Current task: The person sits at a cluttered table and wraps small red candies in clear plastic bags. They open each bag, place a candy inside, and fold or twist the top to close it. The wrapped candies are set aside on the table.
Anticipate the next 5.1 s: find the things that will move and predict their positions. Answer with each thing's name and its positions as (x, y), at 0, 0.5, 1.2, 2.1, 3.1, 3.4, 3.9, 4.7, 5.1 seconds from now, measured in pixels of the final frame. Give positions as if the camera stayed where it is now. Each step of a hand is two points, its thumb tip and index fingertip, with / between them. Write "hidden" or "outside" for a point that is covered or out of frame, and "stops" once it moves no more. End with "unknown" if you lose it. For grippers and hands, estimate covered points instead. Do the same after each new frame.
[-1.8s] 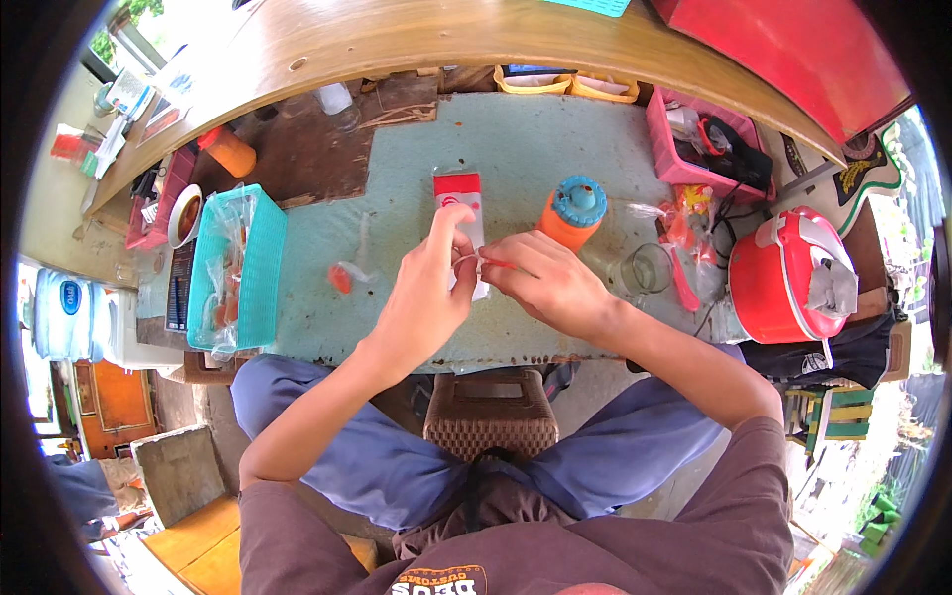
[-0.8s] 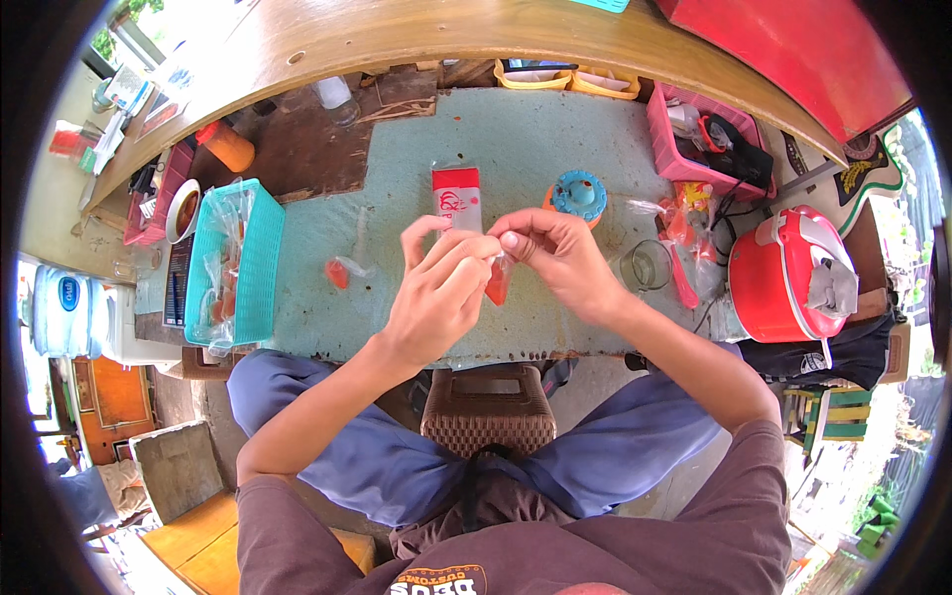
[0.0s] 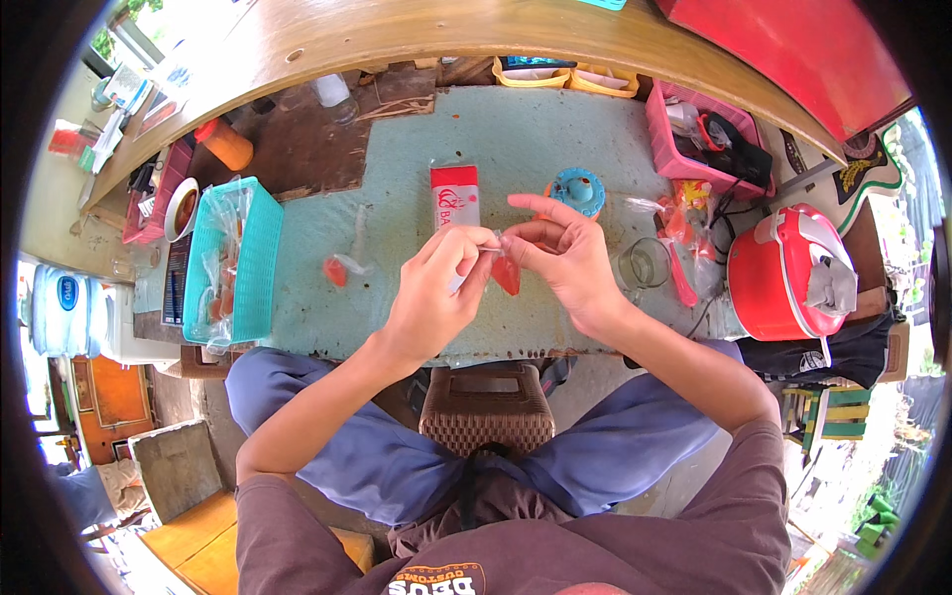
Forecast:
small clear bag with red filling: (504, 271) (495, 267) (518, 263) (519, 257) (508, 273) (508, 270) (508, 277) (509, 283) (509, 292)
left hand: (486, 255)/(462, 266) (478, 258)/(445, 258) (480, 269)/(478, 251) (485, 267)/(480, 253) (490, 269)/(492, 245) (486, 258)/(487, 244) (485, 259)/(484, 247) (481, 245)/(474, 240) (494, 260)/(479, 261)
right hand: (506, 241)/(506, 207) (497, 266)/(494, 221) (508, 267)/(511, 245) (505, 260)/(515, 248) (504, 253)/(519, 241) (505, 248)/(514, 229) (496, 264)/(492, 247) (497, 265)/(502, 264) (499, 281)/(503, 277)

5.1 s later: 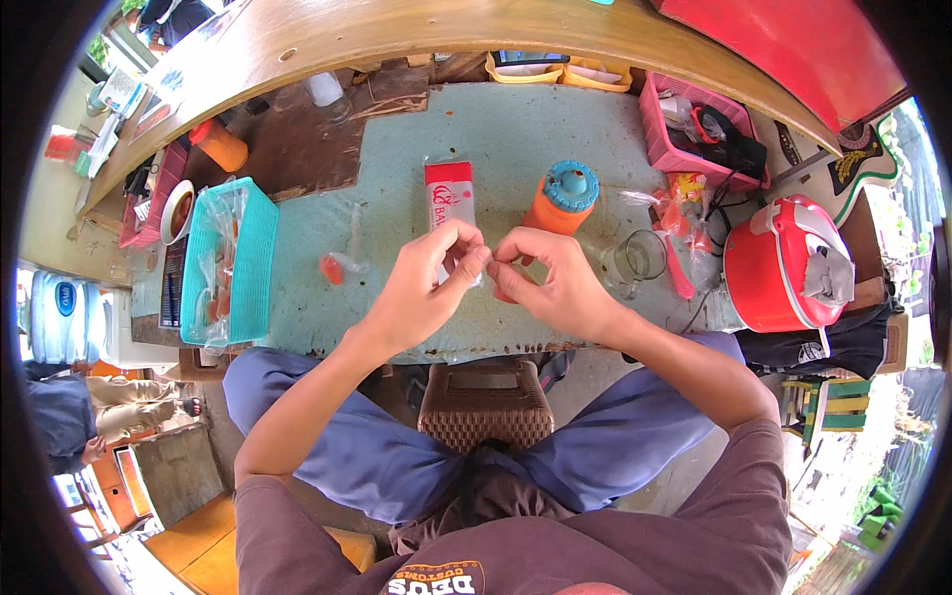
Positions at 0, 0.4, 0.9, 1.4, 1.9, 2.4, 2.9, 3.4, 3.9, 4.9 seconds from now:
small clear bag with red filling: (504, 286) (521, 280) (527, 279) (521, 279) (524, 272) (526, 267) (511, 263) (493, 292) (508, 250) (666, 189)
left hand: (489, 254)/(474, 256) (498, 261)/(483, 296) (450, 222)/(442, 272) (420, 212)/(403, 258) (430, 244)/(405, 272) (427, 225)/(418, 263) (490, 256)/(515, 239) (490, 249)/(516, 257) (492, 253)/(504, 231) (481, 275)/(487, 257)
right hand: (494, 275)/(498, 271) (499, 289)/(494, 279) (500, 282)/(510, 280) (503, 286)/(506, 278) (512, 277)/(519, 267) (503, 272)/(511, 268) (516, 233)/(500, 235) (513, 231)/(486, 244) (530, 211)/(508, 212) (702, 160)/(685, 163)

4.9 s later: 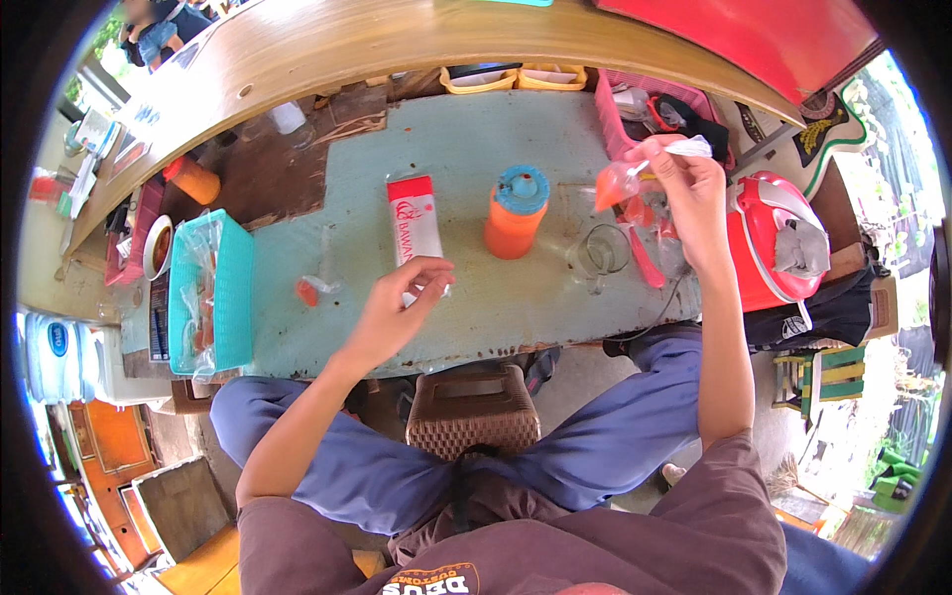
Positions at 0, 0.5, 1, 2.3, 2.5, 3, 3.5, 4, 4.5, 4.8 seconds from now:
small knotted clear bag with red filling: (309, 290) (309, 290) (309, 290) (463, 277) (533, 234) (652, 213) hidden hidden hidden hidden
empty clear plastic bag: hidden hidden hidden hidden hidden hidden hidden (460, 244) (483, 276) (470, 249)
left hand: (444, 285)/(450, 267) (439, 281)/(440, 269) (418, 274)/(417, 253) (456, 275)/(457, 255) (460, 284)/(460, 248) (407, 259)/(409, 236) (417, 250)/(416, 242) (437, 234)/(442, 227) (468, 275)/(473, 252) (414, 238)/(429, 226)
right hand: (652, 148)/(636, 153) (633, 230)/(623, 209) (623, 182)/(614, 157) (470, 300)/(455, 245) (537, 247)/(533, 203) (656, 216)/(661, 185) (616, 181)/(611, 152) (514, 235)/(499, 206) (505, 277)/(513, 261) (516, 280)/(527, 268)

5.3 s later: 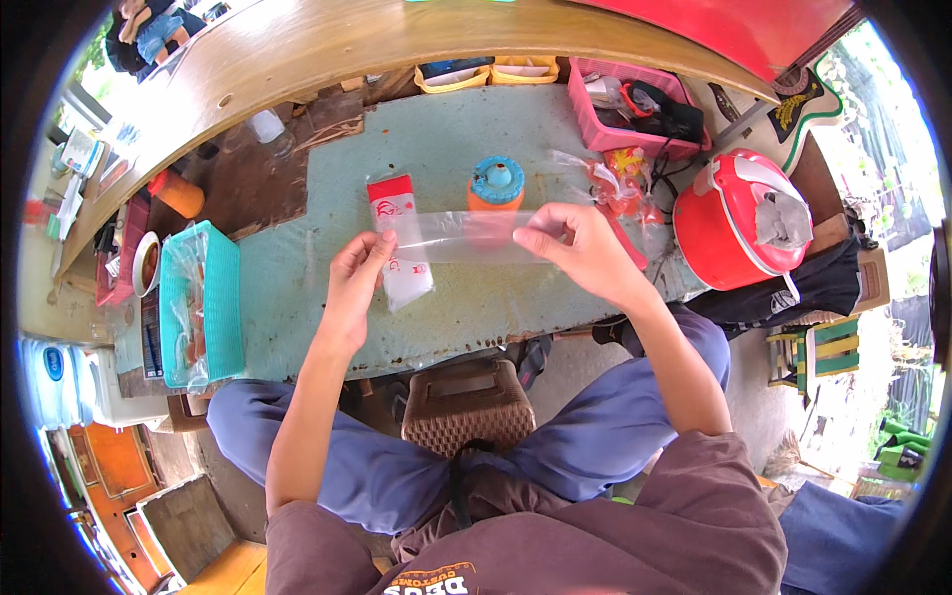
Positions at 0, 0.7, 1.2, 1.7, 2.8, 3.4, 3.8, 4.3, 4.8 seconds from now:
empty clear plastic bag: (458, 237) (470, 237) (469, 288) (469, 274) (482, 247) (484, 235) (476, 232) (489, 252) (461, 231)
left hand: (390, 236)/(393, 251) (394, 237)/(404, 246) (466, 298)/(467, 281) (462, 292)/(465, 292) (433, 277)/(434, 266) (464, 268)/(453, 245) (482, 241)/(474, 235) (499, 271)/(499, 266) (461, 249)/(467, 252)
right hand: (522, 241)/(532, 239) (530, 221)/(534, 231) (481, 291)/(488, 285) (489, 276)/(492, 274) (524, 230)/(527, 233) (515, 231)/(514, 232) (490, 255)/(485, 240) (508, 251)/(505, 238) (490, 243)/(489, 236)

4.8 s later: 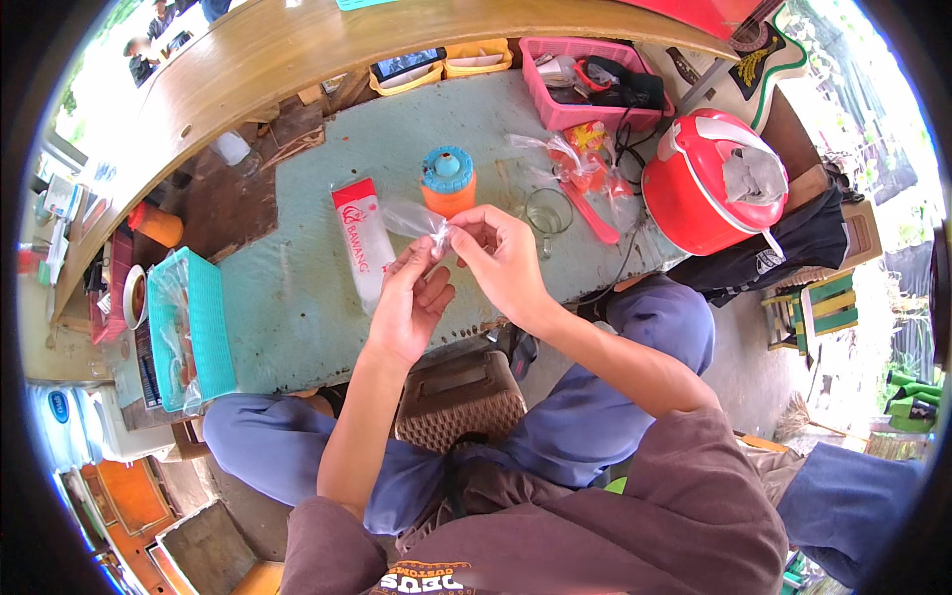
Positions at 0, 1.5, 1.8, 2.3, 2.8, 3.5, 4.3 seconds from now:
empty clear plastic bag: (419, 225) (427, 254) (419, 267) (414, 261) (423, 259) (437, 257) (408, 252)
left hand: (420, 243)/(427, 245) (423, 253)/(432, 263) (402, 259)/(414, 261) (425, 264)/(416, 269) (417, 261)/(409, 271) (429, 267)/(418, 281) (421, 272)/(406, 277)
right hand: (449, 234)/(449, 227) (447, 235)/(447, 253) (431, 250)/(427, 254) (432, 273)/(431, 241) (425, 283)/(426, 250) (435, 268)/(436, 227) (441, 274)/(443, 261)

